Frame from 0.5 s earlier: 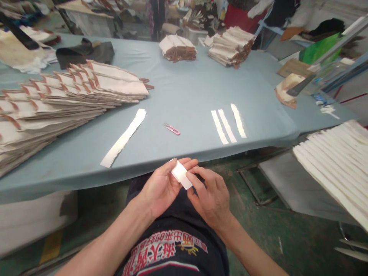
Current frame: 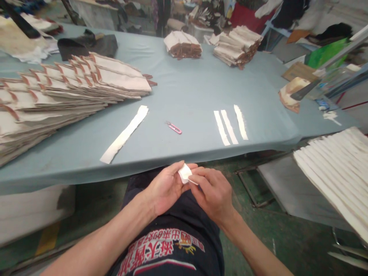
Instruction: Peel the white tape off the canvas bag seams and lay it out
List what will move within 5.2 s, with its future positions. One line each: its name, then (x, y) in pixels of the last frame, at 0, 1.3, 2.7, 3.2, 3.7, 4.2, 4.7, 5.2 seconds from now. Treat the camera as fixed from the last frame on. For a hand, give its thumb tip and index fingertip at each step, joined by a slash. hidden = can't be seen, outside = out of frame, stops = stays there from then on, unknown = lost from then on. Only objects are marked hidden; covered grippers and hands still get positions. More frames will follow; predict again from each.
white fabric tape strip: (185, 174) (189, 184) (189, 184) (190, 183) (188, 181) (188, 188) (184, 190) (182, 189)
left hand: (183, 161)/(197, 167) (183, 183)/(185, 189) (181, 189)/(191, 179) (185, 190)/(193, 179) (183, 188)/(193, 188) (185, 191)/(190, 193) (175, 191)/(180, 200) (174, 179)/(178, 196)
right hand: (193, 178)/(189, 181) (187, 183)/(184, 189) (189, 188)/(180, 187) (188, 185)/(182, 189) (188, 190)/(183, 194) (186, 189)/(183, 196) (183, 192)/(180, 199) (183, 193)/(182, 201)

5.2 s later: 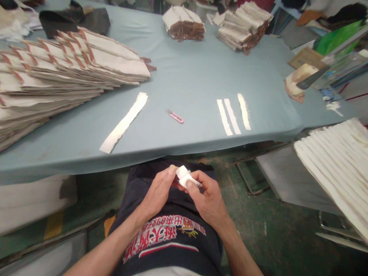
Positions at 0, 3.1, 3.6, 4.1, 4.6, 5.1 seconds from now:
white fabric tape strip: (186, 177) hidden hidden (251, 186) (238, 176) (220, 173)
white fabric tape strip: hidden (211, 91) (212, 115) (213, 118) stops
left hand: (179, 168)/(182, 185) (220, 82)/(216, 92) (222, 133)/(223, 124) (212, 119)/(209, 122) (233, 174)/(240, 176) (217, 176)/(224, 171)

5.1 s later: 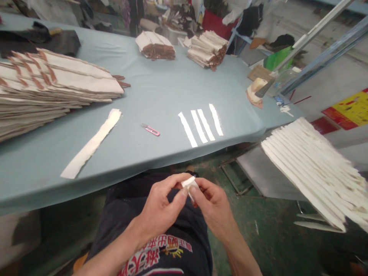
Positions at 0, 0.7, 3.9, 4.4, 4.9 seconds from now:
white fabric tape strip: (190, 186) (184, 188) (202, 203) (187, 189) (171, 190)
white fabric tape strip: hidden (173, 156) (175, 129) stops
left hand: (187, 188)/(194, 182) (175, 144)/(172, 151) (183, 136)/(184, 131) (184, 181)/(186, 181) (172, 180)/(174, 183)
right hand: (189, 186)/(183, 191) (189, 201)/(184, 212) (205, 200)/(198, 213) (184, 185)/(180, 194) (169, 191)/(163, 191)

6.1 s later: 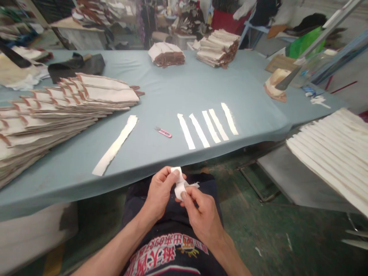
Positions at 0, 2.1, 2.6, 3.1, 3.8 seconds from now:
white fabric tape strip: (182, 192) hidden hidden (207, 197) (183, 187)
white fabric tape strip: (178, 175) (164, 105) (176, 126) (177, 135) (175, 138)
left hand: (181, 170)/(180, 178) (162, 96)/(160, 104) (183, 131)/(182, 138) (182, 153)/(181, 136) (173, 180)/(181, 182)

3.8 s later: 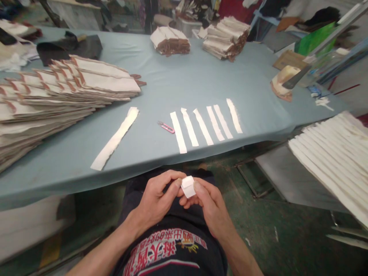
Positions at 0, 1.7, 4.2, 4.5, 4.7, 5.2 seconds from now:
white fabric tape strip: (189, 186) (185, 198) hidden (220, 192) (239, 170) (259, 98)
white fabric tape strip: hidden (166, 166) (161, 127) (163, 133) stops
left hand: (179, 179)/(186, 181) (168, 156)/(171, 161) (154, 116)/(165, 123) (153, 119)/(162, 122) (157, 125)/(161, 128) (157, 139)/(157, 140)
right hand: (191, 181)/(180, 188) (188, 197)/(183, 210) unknown

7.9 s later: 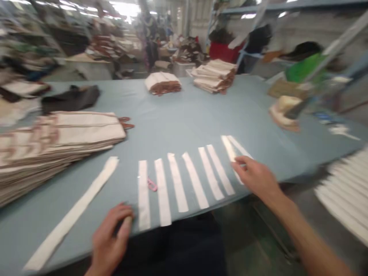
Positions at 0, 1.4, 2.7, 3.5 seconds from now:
long layered white tape bundle: (75, 212) (75, 215) (68, 253) (66, 253)
left hand: (129, 222)/(130, 223) outside outside outside
right hand: (234, 165)/(233, 163) (42, 271)/outside outside outside

